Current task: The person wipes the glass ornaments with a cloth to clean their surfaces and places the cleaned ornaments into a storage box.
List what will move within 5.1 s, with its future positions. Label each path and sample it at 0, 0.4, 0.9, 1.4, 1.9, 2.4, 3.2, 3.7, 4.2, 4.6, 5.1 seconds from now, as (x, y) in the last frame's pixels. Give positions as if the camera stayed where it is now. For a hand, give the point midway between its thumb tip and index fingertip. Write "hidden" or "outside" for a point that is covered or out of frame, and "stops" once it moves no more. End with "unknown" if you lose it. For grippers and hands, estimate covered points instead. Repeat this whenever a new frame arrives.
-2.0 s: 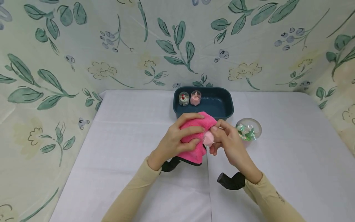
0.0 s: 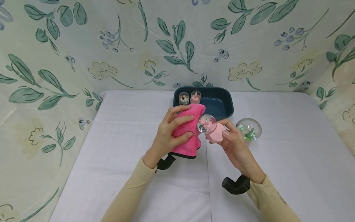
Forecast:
pink cleaning cloth: (186, 131) (185, 130) (185, 132) (187, 135) (188, 135) (194, 140) (194, 138) (195, 137) (193, 136) stops
small snow globe with pink faceted base: (211, 128) (217, 125) (220, 127) (219, 129) (214, 129) (209, 136) (208, 133) (208, 135) (206, 132) (205, 133) (203, 134)
left hand: (195, 126) (194, 126) (193, 126) (196, 127) (198, 126) (206, 131) (204, 133) (205, 134) (203, 133) stops
right hand: (221, 129) (224, 126) (221, 127) (220, 128) (218, 130) (212, 137) (215, 134) (213, 131) (211, 132) (209, 130) (209, 134)

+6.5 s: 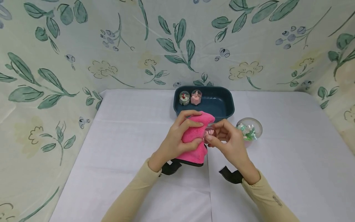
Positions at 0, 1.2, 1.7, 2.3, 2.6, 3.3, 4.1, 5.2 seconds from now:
pink cleaning cloth: (194, 138) (191, 135) (195, 139) (192, 134) (190, 140) (196, 136) (184, 132) (176, 133)
small snow globe with pink faceted base: (207, 134) (207, 132) (209, 136) (206, 131) (207, 138) (210, 131) (213, 122) (213, 99)
left hand: (205, 134) (202, 129) (207, 136) (200, 127) (201, 130) (206, 135) (196, 128) (186, 128)
right hand: (211, 134) (211, 134) (214, 137) (211, 131) (212, 139) (214, 129) (217, 118) (216, 93)

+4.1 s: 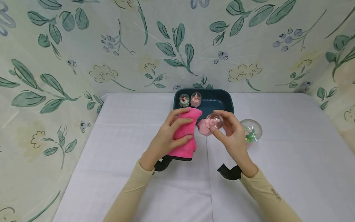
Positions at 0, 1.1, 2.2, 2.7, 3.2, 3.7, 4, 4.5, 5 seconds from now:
pink cleaning cloth: (184, 134) (175, 135) (176, 137) stops
small snow globe with pink faceted base: (211, 124) (211, 101) (208, 99) stops
left hand: (195, 130) (185, 130) (187, 131) (188, 132) stops
right hand: (216, 120) (215, 95) (212, 93) (211, 92) (210, 94) (211, 95) (213, 92) (221, 81) (252, 89)

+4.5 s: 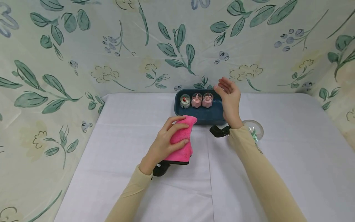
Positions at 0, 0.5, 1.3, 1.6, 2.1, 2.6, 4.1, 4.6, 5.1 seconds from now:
pink cleaning cloth: (180, 140) (179, 139) (179, 138) (179, 139) (179, 139) (176, 138) (197, 132) (200, 131) (197, 135)
large snow globe with round pink base: (251, 132) (251, 132) (251, 132) (251, 132) (246, 134) (246, 133) (211, 134) (213, 132) (208, 135)
left hand: (191, 134) (191, 133) (190, 133) (190, 133) (189, 133) (187, 131) (211, 128) (211, 130) (208, 133)
right hand: (222, 81) (253, 89) (267, 134) (258, 139) (249, 139) (250, 140) (219, 133) stops

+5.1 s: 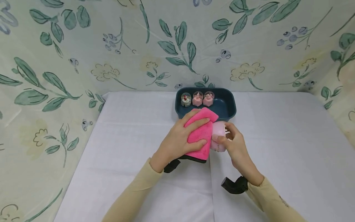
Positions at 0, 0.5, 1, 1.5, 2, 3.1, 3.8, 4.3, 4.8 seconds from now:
pink cleaning cloth: (198, 134) (198, 128) (192, 128) (196, 128) (196, 129) (193, 127) (193, 127) (190, 127) (193, 126)
large snow globe with round pink base: (211, 134) (211, 130) (205, 129) (210, 132) (208, 132) (206, 132) stops
left hand: (210, 132) (211, 131) (203, 128) (207, 131) (206, 132) (204, 129) (204, 129) (200, 128) (203, 130)
right hand: (219, 130) (221, 126) (214, 131) (218, 127) (217, 132) (216, 126) (216, 129) (212, 135) (217, 128)

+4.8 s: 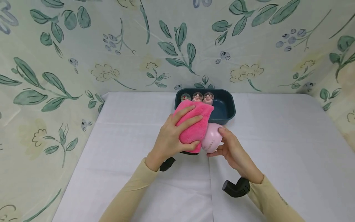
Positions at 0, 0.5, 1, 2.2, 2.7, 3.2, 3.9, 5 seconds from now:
pink cleaning cloth: (193, 126) (190, 125) (191, 124) (194, 130) (194, 126) (197, 133) stops
large snow globe with round pink base: (205, 134) (203, 130) (204, 133) (206, 136) (207, 137) (209, 150) (208, 148) (218, 136)
left hand: (202, 130) (200, 127) (201, 128) (203, 135) (203, 130) (206, 138) (206, 137) (206, 130)
right hand: (216, 128) (213, 132) (214, 129) (214, 135) (216, 133) (210, 134) (207, 136) (226, 137)

